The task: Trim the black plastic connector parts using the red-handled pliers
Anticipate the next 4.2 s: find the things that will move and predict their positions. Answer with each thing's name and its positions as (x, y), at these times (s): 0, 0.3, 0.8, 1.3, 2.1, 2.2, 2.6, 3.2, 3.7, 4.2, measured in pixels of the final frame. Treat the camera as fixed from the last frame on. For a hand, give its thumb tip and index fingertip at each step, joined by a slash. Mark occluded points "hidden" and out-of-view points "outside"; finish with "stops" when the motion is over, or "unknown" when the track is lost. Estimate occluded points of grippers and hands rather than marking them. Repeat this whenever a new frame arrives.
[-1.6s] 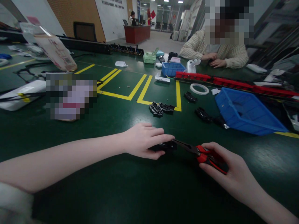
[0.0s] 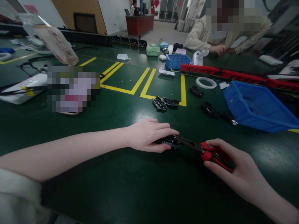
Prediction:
black plastic connector: (170, 142) (168, 140) (167, 141) (164, 138) (167, 143) (167, 143) (168, 143) (168, 143) (168, 142) (166, 141)
left hand: (170, 147)/(177, 135) (169, 146)/(177, 133) (174, 152)/(183, 137) (177, 147)/(175, 149) (173, 155)/(173, 139) (174, 155)/(174, 139) (174, 155)/(173, 140) (175, 156)/(174, 141) (175, 155)/(174, 142) (175, 153)/(174, 143)
right hand: (203, 157)/(203, 147) (204, 157)/(204, 147) (203, 157)/(202, 146) (202, 159)/(201, 147) (203, 160)/(202, 148) (203, 160)/(202, 148) (203, 158)/(203, 147) (203, 157)/(203, 147) (204, 159)/(203, 146) (203, 155)/(207, 141)

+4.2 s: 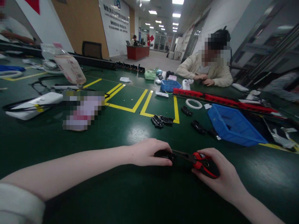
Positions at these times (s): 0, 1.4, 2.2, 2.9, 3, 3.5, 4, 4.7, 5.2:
red-handled pliers: (196, 160) (183, 142) (181, 140) (181, 140) (180, 140) (180, 141) stops
black plastic connector: (164, 155) (163, 142) (160, 142) (161, 143) (161, 143) (161, 144) (160, 142) (160, 144) (161, 145)
left hand: (172, 165)/(171, 157) (168, 150)/(164, 139) (158, 146)/(161, 141) (164, 150)/(159, 143) (166, 153)/(159, 144) (167, 153)/(158, 145) (166, 152)/(161, 141) (166, 156)/(162, 142) (168, 154)/(158, 147)
right hand: (196, 168)/(198, 154) (183, 139)/(178, 136) (180, 142)/(179, 138) (180, 141)/(179, 137) (180, 141)/(179, 138) (179, 140)/(180, 140) (179, 143)/(180, 143) stops

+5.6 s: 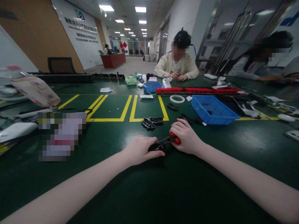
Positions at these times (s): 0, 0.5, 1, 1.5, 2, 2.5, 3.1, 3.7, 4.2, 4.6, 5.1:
left hand: (165, 154)/(154, 149) (165, 154)/(155, 149) (164, 154)/(156, 145) (165, 157)/(157, 147) (165, 157)/(156, 148) (166, 155)/(156, 148) (164, 156)/(158, 146) (162, 158)/(157, 149) (162, 158)/(161, 147) (156, 153)/(169, 146) (150, 144)/(163, 139)

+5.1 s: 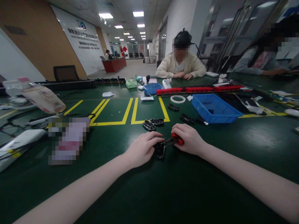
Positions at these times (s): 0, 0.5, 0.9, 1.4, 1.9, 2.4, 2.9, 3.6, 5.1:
red-handled pliers: (175, 139) (176, 141) (174, 139) (174, 142) (171, 146) (170, 150) stops
black plastic connector: (161, 150) (158, 154) (159, 152) (158, 151) (158, 152) (158, 153) stops
left hand: (152, 146)/(164, 141) (162, 162)/(171, 140) (166, 163)/(167, 136) (163, 160)/(166, 136) (165, 163)/(168, 140) (166, 168)/(161, 147) (168, 172)/(159, 152) (166, 169)/(162, 147) (167, 170)/(164, 151)
right hand: (175, 140)/(173, 137) (175, 140)/(173, 138) (174, 141)/(170, 135) (173, 141)/(171, 139) (172, 144)/(168, 143) (169, 150)/(167, 146) (169, 149)/(170, 148) stops

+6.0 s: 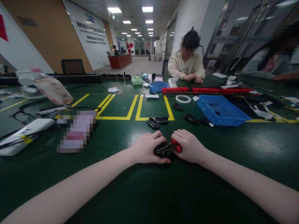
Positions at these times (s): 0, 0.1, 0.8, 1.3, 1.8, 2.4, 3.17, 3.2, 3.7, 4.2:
left hand: (169, 164)/(166, 145) (169, 163)/(167, 143) (170, 169)/(160, 149) (170, 169)/(162, 149) (170, 168)/(162, 150) (169, 163)/(164, 147) (170, 164)/(166, 148) (170, 164)/(166, 148) (169, 163)/(167, 144) (165, 155)/(170, 141)

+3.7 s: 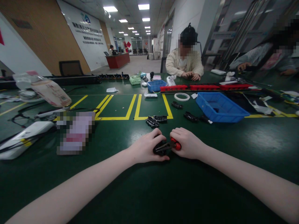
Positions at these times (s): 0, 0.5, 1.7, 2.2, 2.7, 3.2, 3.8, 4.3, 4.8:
red-handled pliers: (173, 144) (176, 141) (176, 140) (176, 139) (177, 137) stops
black plastic connector: (161, 148) (159, 146) (160, 146) (160, 146) (159, 144) (158, 143) (158, 141) (158, 143) (159, 144)
left hand: (168, 161)/(166, 143) (164, 154)/(169, 140) (168, 156)/(162, 145) (168, 153)/(161, 142) (167, 150)/(160, 143) (168, 153)/(161, 141) (166, 147)/(164, 137) (165, 149)/(166, 138) (165, 150)/(168, 137)
right hand: (172, 146)/(174, 145) (175, 143)/(177, 142) (176, 141)/(177, 140) (175, 141)/(177, 139) (177, 139)/(178, 137) stops

